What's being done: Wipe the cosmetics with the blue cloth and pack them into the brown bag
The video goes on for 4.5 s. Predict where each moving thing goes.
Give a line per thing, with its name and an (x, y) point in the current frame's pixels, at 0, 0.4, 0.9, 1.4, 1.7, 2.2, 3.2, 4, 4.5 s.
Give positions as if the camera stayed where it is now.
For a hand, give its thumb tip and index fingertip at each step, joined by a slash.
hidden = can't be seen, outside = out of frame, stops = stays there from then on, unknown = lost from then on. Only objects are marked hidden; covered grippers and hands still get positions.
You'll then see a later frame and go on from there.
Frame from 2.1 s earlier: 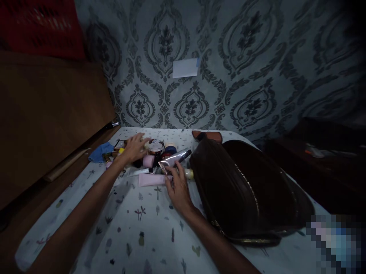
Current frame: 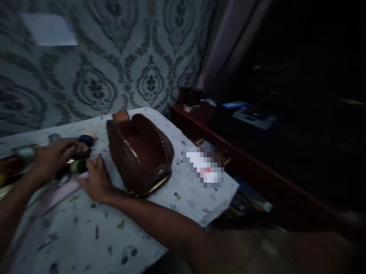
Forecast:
silver tube: (54, 139) (54, 139) (54, 139) (54, 139) (54, 139) (54, 139) (54, 139) (37, 139) (13, 142)
long pink tube: (63, 193) (74, 182) (78, 169) (69, 175) stops
left hand: (73, 146)/(76, 143) (75, 187)/(79, 171) (74, 178)/(77, 162) outside outside outside (73, 164)/(70, 149) (32, 154)/(34, 153) (37, 155)/(26, 162)
right hand: (73, 180)/(85, 161) (83, 174)/(83, 159) (86, 172)/(83, 162) (84, 175)/(82, 166) (85, 174)/(82, 165) (84, 175)/(80, 166) (86, 182)/(80, 172) stops

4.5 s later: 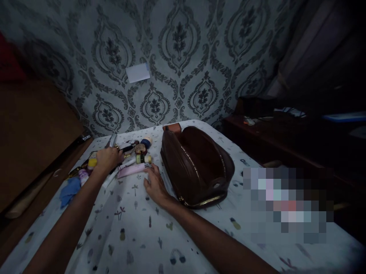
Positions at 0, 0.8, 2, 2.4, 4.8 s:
red jar with metallic lid: (140, 149) (140, 149) (140, 149) (140, 149) (133, 157)
silver tube: (112, 142) (100, 142) (91, 148) (91, 148) hidden
black makeup brush: (128, 148) (119, 144) stops
left hand: (121, 151)/(115, 155) (121, 149)/(127, 146) (102, 151)/(105, 152) (110, 163)/(109, 154) (137, 163)/(130, 153)

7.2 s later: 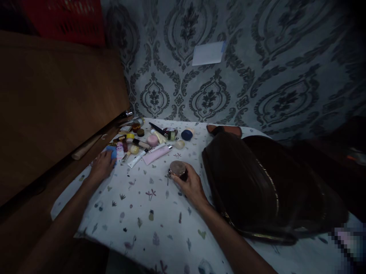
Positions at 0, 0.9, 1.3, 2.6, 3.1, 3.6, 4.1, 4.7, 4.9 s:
blue cloth: (111, 153) (184, 166) (182, 167) hidden hidden (173, 164) (168, 173) (168, 169) (171, 167)
red jar with metallic lid: (178, 170) (182, 175) (182, 174) (176, 177) (175, 176) (172, 175) (176, 173) (184, 168) (184, 170)
left hand: (114, 157)/(112, 152) (181, 174)/(184, 161) (178, 172)/(178, 160) unknown
right hand: (173, 174)/(177, 165) (174, 177)/(176, 169) (174, 176)/(176, 170) (167, 185)/(175, 175) (167, 184)/(176, 172) (165, 186)/(172, 165) (167, 180)/(175, 165) (175, 171)/(183, 162) (178, 169)/(182, 167)

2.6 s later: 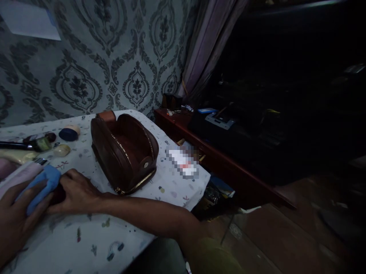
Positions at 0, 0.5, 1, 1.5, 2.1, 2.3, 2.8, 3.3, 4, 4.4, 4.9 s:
blue cloth: hidden hidden (35, 185) (12, 208) (9, 202) (9, 196) (10, 205) outside outside outside (6, 205)
red jar with metallic lid: (57, 194) (54, 194) (46, 197) (54, 189) (63, 177) (59, 181) (53, 189) (45, 192) (48, 193) (51, 195) (54, 184)
right hand: (43, 215)/(53, 193) (42, 214)/(53, 189) (37, 220)/(41, 185) (38, 210)/(47, 181) (47, 189)/(62, 170) (44, 185)/(59, 177) (37, 194)/(43, 188) (31, 213)/(37, 176) (37, 214)/(39, 180) (41, 214)/(36, 188) (42, 199)/(54, 174)

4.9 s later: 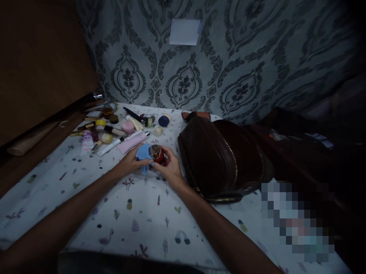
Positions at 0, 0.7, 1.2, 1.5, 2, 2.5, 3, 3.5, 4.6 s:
blue cloth: (144, 155) (146, 156) (149, 156) (148, 157) (144, 150) (146, 153) (147, 159) (151, 164) (147, 159)
left hand: (153, 159)/(151, 150) (154, 160)/(147, 158) (155, 162)/(153, 143) (154, 160)/(156, 148) (151, 151)/(149, 142) (153, 156)/(154, 150) (153, 161)/(154, 158) (151, 167)/(155, 164) (148, 161)/(154, 156)
right hand: (151, 161)/(158, 147) (152, 159)/(161, 148) (153, 165)/(153, 150) (151, 166)/(152, 151) (154, 159)/(160, 149) (162, 151)/(161, 150) (165, 150)/(166, 150) (170, 145)/(164, 147) (166, 149)/(165, 152)

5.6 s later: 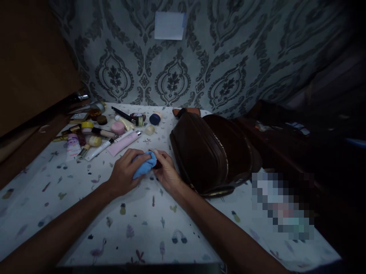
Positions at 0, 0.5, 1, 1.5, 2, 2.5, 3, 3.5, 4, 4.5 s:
blue cloth: (145, 164) (142, 162) (147, 164) (142, 160) (147, 166) (147, 164) (144, 158) (137, 165) (142, 156) (144, 159)
red jar with metallic lid: (156, 161) (154, 155) (153, 155) (154, 156) (152, 155) (157, 154) (154, 154) (149, 153) (154, 152) (156, 154)
left hand: (146, 168)/(151, 156) (145, 164)/(147, 156) (145, 168)/(154, 158) (143, 163)/(148, 153) (148, 170)/(154, 159) (147, 171)/(153, 160) (147, 165)/(146, 151) (144, 157)/(139, 166) (145, 160)/(145, 146) (143, 164)/(145, 159)
right hand: (154, 149)/(155, 152) (158, 147)/(155, 148) (156, 148)/(150, 152) (157, 147)/(151, 149) (154, 149)/(152, 151) (161, 143)/(154, 149) (159, 146)/(149, 147) (155, 147)/(152, 148) (159, 145)/(151, 145) (163, 144)/(151, 148)

